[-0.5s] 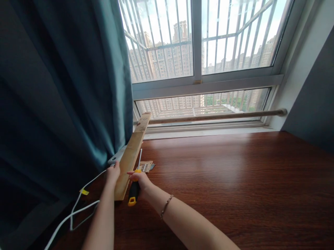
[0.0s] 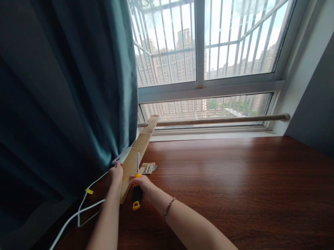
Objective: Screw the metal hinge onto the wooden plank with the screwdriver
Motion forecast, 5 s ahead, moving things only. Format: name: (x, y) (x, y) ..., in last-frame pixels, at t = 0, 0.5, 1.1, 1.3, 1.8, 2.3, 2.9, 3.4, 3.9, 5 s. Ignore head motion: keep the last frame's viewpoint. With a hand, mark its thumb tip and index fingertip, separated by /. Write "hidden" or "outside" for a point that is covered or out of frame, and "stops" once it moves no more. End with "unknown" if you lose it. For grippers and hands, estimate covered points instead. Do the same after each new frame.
yellow and black screwdriver: (138, 183) (161, 189) (227, 195) (234, 196) (241, 194) (247, 181) (248, 177) (247, 178) (247, 178) hidden
long wooden plank: (137, 154) (164, 154) (201, 160) (205, 161) (206, 163) stops
left hand: (119, 162)/(121, 170) (149, 151)/(151, 161) (198, 170)/(196, 169) (202, 172)/(200, 171) (205, 177)/(203, 174) (202, 179)/(203, 176) (195, 175)/(198, 176) (188, 172)/(189, 171) (155, 170)/(150, 162) (157, 170)/(155, 172)
right hand: (131, 184)/(132, 177) (154, 185)/(154, 176) (215, 191)/(208, 183) (221, 191)/(214, 184) (227, 192)/(219, 185) (239, 177)/(239, 175) (247, 179)/(245, 173) (245, 178)/(244, 173) (243, 176)/(245, 168) unknown

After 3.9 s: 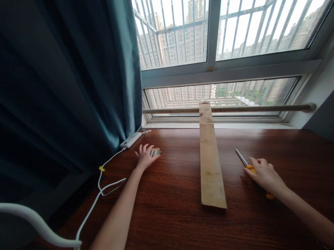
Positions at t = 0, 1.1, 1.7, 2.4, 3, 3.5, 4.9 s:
yellow and black screwdriver: (252, 170) hidden (259, 172) (260, 169) (260, 170) (259, 169) (262, 172)
bunch of metal screws: (160, 153) (160, 154) (162, 155) (163, 155) (157, 152) (160, 152) (226, 168)
left hand: (158, 155)/(154, 147) (161, 155)/(159, 156) (162, 156)/(160, 158) (163, 156)/(162, 158) (157, 152)/(157, 155) (159, 154)/(159, 155) (226, 170)/(223, 170)

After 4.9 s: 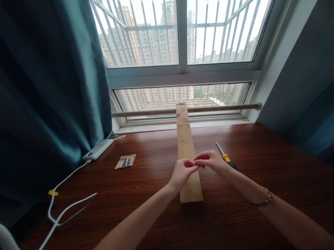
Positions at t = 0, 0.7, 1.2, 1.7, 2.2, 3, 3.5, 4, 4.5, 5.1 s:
small wood piece with metal hinge: (126, 162) (126, 162) (126, 162) (126, 162) (128, 161) (163, 152) (173, 137) (168, 140) (173, 142) (173, 140)
bunch of metal screws: (197, 165) (218, 162) stops
left hand: (201, 166)/(198, 166) (181, 173)/(181, 172) (177, 177)/(178, 176) (173, 175)/(175, 174) (133, 164)/(124, 164) (165, 159)/(159, 150) (175, 141)/(173, 139) (169, 141)/(169, 141) (174, 143)/(173, 142) (178, 141)/(175, 141)
right hand: (195, 163)/(193, 163) (215, 160)/(215, 160) (216, 161)/(215, 159) (217, 162)/(217, 159) (212, 162)/(212, 156) (171, 149)/(171, 152) (175, 135)/(178, 133) (187, 136)/(190, 131) (192, 140)/(194, 135) (181, 146)/(177, 141)

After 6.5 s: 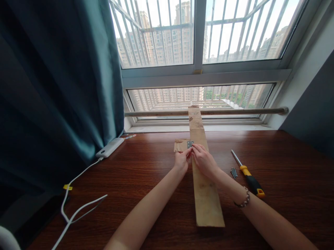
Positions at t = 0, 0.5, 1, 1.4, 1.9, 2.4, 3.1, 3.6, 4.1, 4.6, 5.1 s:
right hand: (193, 153)/(189, 147) (193, 154)/(189, 147) (196, 151)/(192, 146) (236, 160)/(235, 161) (238, 167)/(234, 167) (235, 162)/(232, 162) (195, 140)/(194, 139) (195, 141)/(192, 141) (194, 142)/(192, 142) (195, 142)/(194, 144) (195, 143)/(195, 145)

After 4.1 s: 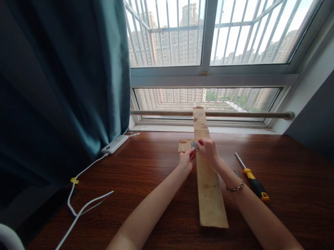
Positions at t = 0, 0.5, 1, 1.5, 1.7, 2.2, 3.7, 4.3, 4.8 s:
yellow and black screwdriver: (251, 177) (251, 177) (251, 177) (251, 177) (251, 177) (251, 177) (260, 136) (231, 125) (223, 126)
right hand: (199, 142)/(197, 143) (200, 143)/(199, 144) (200, 144)/(200, 146) (197, 142)/(196, 144) (197, 141)/(195, 142) (198, 141)/(197, 142) (274, 124)/(270, 127) (231, 120)/(232, 121) (223, 122)/(224, 123)

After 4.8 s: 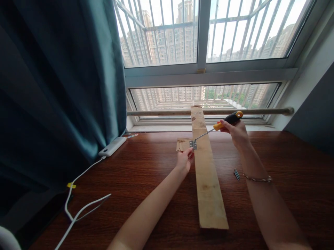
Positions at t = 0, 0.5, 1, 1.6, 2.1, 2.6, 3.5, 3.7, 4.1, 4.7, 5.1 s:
yellow and black screwdriver: (221, 125) (217, 126) (215, 124) (211, 125) (206, 126) (210, 124) (213, 126) (216, 126) (213, 126) (245, 136) (259, 163)
right hand: (221, 120)/(222, 121) (215, 123)/(220, 119) (210, 125)/(224, 117) (207, 127)/(217, 120) (200, 130)/(208, 123) (205, 126)/(211, 123) (206, 126)/(210, 129) (207, 125)/(211, 124) (207, 130)/(209, 127) (240, 124)/(241, 131) (250, 158)/(251, 154)

